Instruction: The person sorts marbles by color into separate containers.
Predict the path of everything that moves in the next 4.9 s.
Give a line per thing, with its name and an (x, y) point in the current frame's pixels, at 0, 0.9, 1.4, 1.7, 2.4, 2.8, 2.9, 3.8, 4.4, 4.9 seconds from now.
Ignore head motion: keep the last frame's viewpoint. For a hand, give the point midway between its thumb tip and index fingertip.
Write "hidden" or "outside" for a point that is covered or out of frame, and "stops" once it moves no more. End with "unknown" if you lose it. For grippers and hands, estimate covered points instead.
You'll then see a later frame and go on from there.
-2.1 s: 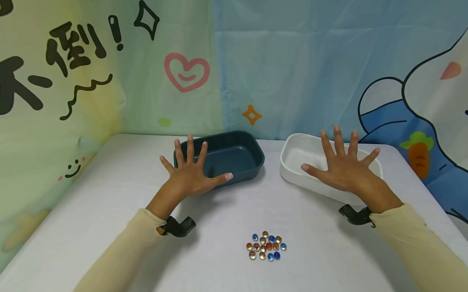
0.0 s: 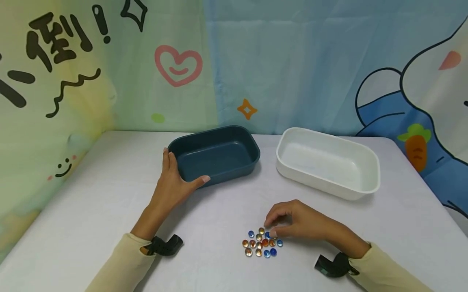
dark teal rectangular container: (214, 156) (213, 156) (214, 157) (214, 156) (217, 158) (218, 159) (220, 160) (223, 163) stops
dark blue marble: (267, 235) (266, 231) (266, 228) (268, 223) (271, 218) (271, 218) (271, 218) (272, 204) (272, 179) (262, 163)
right hand: (271, 228) (270, 229) (268, 227) (270, 222) (272, 218) (271, 217) (271, 218) (277, 201) (277, 178) (268, 161)

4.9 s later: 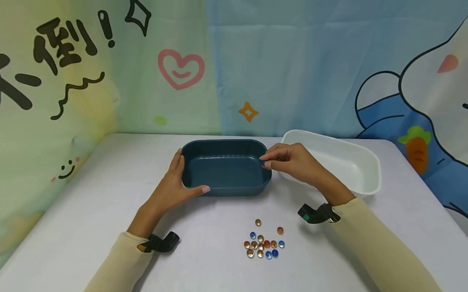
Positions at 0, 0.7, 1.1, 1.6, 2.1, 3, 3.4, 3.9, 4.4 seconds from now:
dark blue marble: (263, 164) (253, 151) (244, 147) (241, 147) (237, 157) stops
right hand: (269, 163) (258, 149) (249, 144) (247, 144) (246, 146) (243, 165) (247, 187) (249, 208) (253, 216)

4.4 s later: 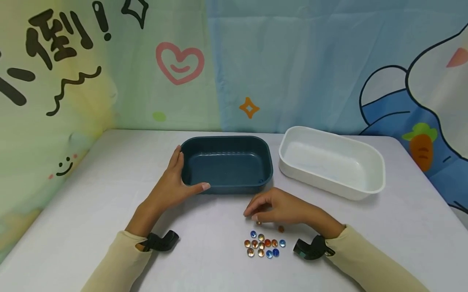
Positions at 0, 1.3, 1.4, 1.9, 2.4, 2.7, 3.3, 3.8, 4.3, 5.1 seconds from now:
light blue marble: (253, 234) (251, 228) (250, 226) (251, 223) (252, 223) (252, 221) (251, 209) (246, 182) (243, 164) (242, 148)
right hand: (254, 215) (255, 225) (256, 223) (257, 219) (256, 219) (256, 218) (254, 204) (251, 177) (249, 159) (249, 143)

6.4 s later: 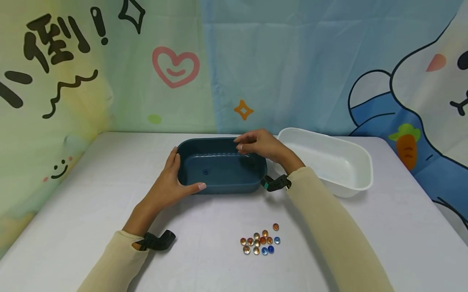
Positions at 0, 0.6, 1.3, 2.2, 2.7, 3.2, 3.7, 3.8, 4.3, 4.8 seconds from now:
right hand: (242, 145) (243, 141) (247, 160) (265, 188) (274, 215) (278, 225) (280, 229) (280, 230) (278, 235) (276, 236)

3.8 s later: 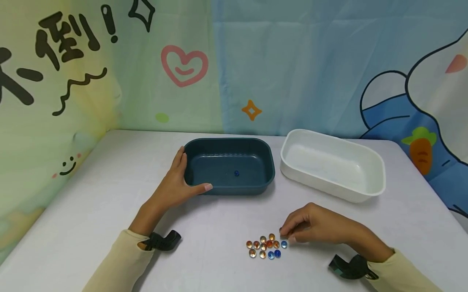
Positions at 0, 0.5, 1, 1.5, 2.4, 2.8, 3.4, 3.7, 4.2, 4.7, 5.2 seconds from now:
light blue marble: (284, 244) (284, 244) (282, 245) (282, 246) (284, 245) (283, 245) (283, 237) (280, 231) (284, 207) (276, 190) (263, 166)
right hand: (288, 234) (286, 239) (284, 240) (283, 243) (284, 245) (284, 243) (285, 236) (283, 228) (287, 205) (279, 188) (268, 165)

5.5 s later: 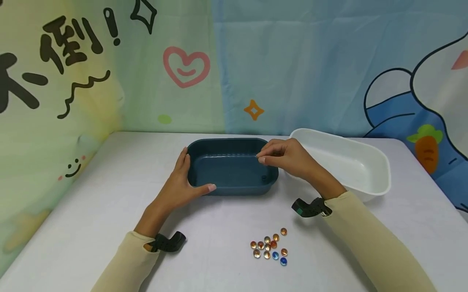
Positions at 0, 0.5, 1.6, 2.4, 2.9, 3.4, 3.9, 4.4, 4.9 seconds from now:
light blue marble: (259, 159) (257, 146) (202, 180) stops
right hand: (264, 159) (260, 145) (253, 140) (253, 146) (254, 152) (257, 156) (270, 169) (281, 198) (285, 234)

